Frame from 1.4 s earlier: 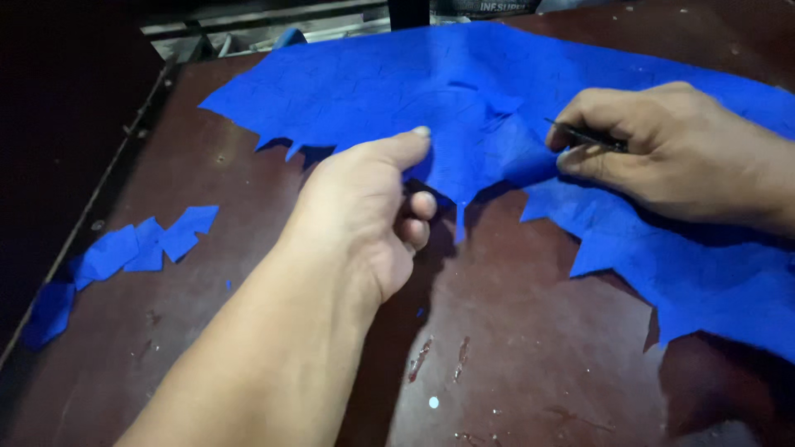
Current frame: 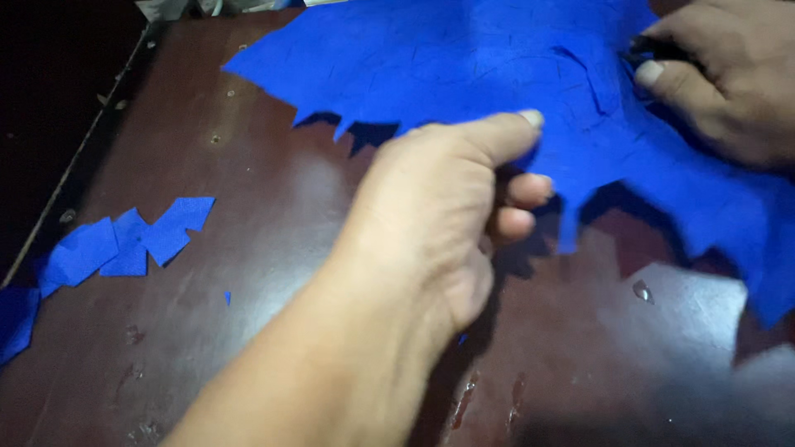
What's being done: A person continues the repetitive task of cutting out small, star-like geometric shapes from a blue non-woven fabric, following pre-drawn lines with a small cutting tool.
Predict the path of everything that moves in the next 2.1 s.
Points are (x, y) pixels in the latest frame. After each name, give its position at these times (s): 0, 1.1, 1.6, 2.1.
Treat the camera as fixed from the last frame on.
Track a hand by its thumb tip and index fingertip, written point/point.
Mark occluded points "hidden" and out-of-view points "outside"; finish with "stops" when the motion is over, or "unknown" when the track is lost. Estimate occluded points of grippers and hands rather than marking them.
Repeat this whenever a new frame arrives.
large blue fabric sheet: (584, 106) (591, 95) (566, 88) (550, 77)
black thread snips: (652, 50) (715, 251) (723, 208) (730, 164)
left hand: (541, 114)/(518, 130) (530, 142)/(501, 140) (511, 140)/(455, 116) (511, 93)/(531, 117)
right hand: (647, 69)/(638, 41) (692, 163)/(602, 188) unknown

